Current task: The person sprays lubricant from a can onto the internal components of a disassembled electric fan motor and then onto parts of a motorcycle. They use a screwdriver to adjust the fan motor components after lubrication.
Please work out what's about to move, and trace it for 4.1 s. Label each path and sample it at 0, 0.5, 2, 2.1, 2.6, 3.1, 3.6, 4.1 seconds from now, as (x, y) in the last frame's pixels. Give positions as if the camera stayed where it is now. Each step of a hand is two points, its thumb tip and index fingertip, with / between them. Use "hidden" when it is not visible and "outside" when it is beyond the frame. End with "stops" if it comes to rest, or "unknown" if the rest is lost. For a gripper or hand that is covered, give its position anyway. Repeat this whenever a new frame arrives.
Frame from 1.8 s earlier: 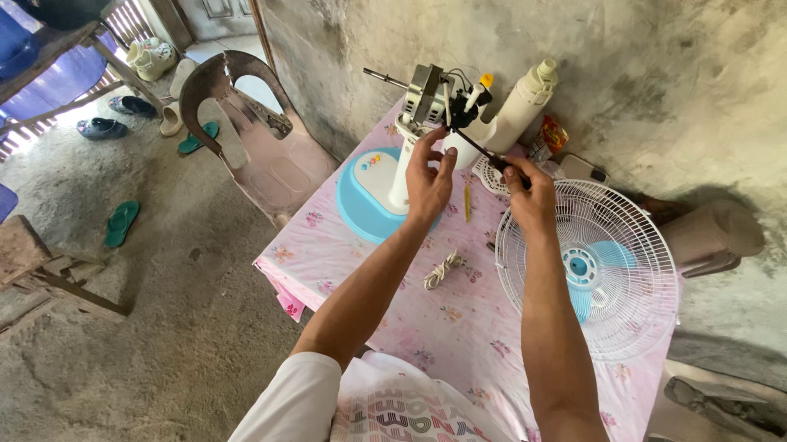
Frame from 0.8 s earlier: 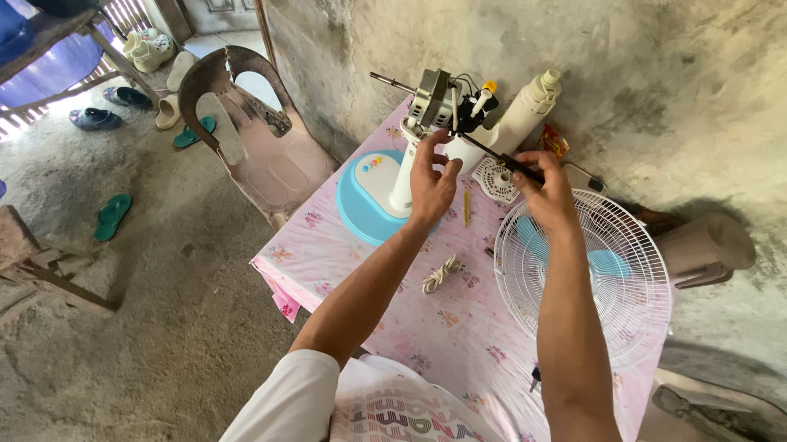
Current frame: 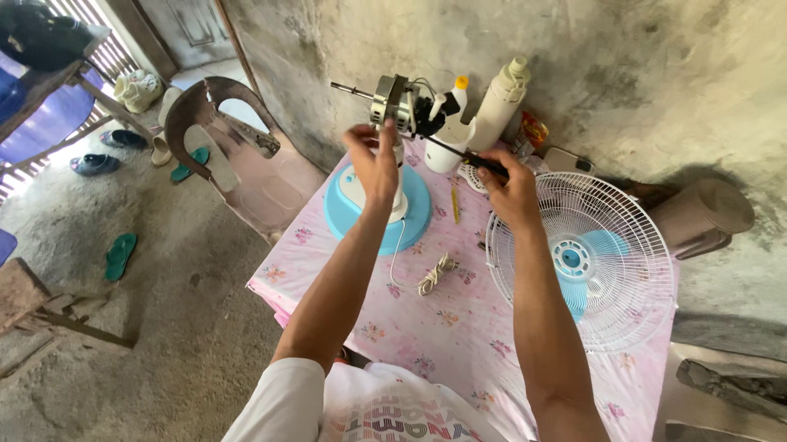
black and yellow screwdriver: (470, 157) (465, 158) (460, 162) (460, 161) (459, 165) (448, 177) (438, 176) (436, 173)
fan body with exposed motor and blue base: (393, 140) (392, 148) (387, 150) (388, 149) (389, 152) stops
left hand: (388, 121)/(370, 128) (397, 85)/(385, 87) (398, 88)/(395, 99) stops
right hand: (478, 170)/(481, 156) (475, 170)/(478, 156) (471, 173)/(473, 161) (471, 173)/(472, 161) (471, 175)/(476, 164) (454, 189)/(465, 180) (435, 181)/(445, 185) (433, 182)/(449, 185)

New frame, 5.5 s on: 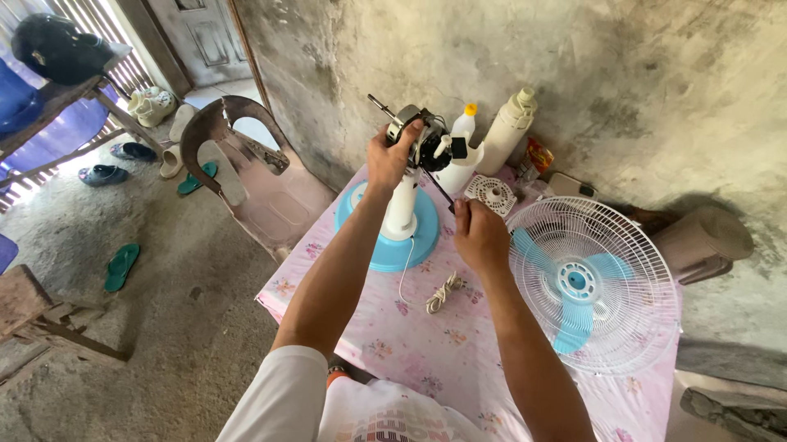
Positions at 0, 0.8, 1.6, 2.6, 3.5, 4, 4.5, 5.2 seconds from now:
black and yellow screwdriver: (449, 201) (449, 207) (448, 202) (439, 206) (425, 204) (432, 211) (424, 204) (443, 205)
left hand: (416, 123)/(409, 130) (415, 123)/(411, 131) (416, 124)/(412, 133) (417, 124)/(415, 129) (415, 123)/(413, 122) (414, 124)/(412, 123) (412, 123)/(409, 123) (418, 161)/(396, 114)
right hand: (452, 203)/(461, 213) (444, 211)/(459, 212) (443, 212)/(459, 210) (434, 214)/(443, 210) (431, 209)/(427, 198) (427, 216)/(431, 207) (433, 204)/(420, 205) (441, 212)/(435, 204)

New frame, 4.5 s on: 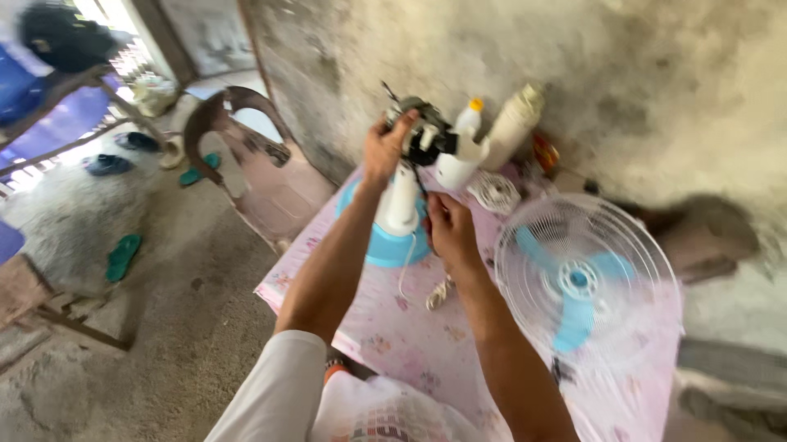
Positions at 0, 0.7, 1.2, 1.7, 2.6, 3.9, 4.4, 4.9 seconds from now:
black and yellow screwdriver: (425, 196) (445, 198) (466, 204) (468, 208) (495, 264) (475, 258) (468, 251) (455, 272)
left hand: (414, 114)/(411, 114) (420, 153)/(398, 106) (416, 159)/(388, 91) (401, 152)/(382, 94) (456, 263)/(450, 265) (470, 236)/(472, 230) (468, 208)/(472, 206) (433, 243)/(432, 244)
right hand: (434, 197)/(422, 198) (442, 205)/(437, 197) (463, 209)/(459, 199) (467, 212)/(465, 203) (484, 270)/(493, 263) (470, 256)/(475, 252) (462, 250)/(458, 246) (451, 268)/(446, 267)

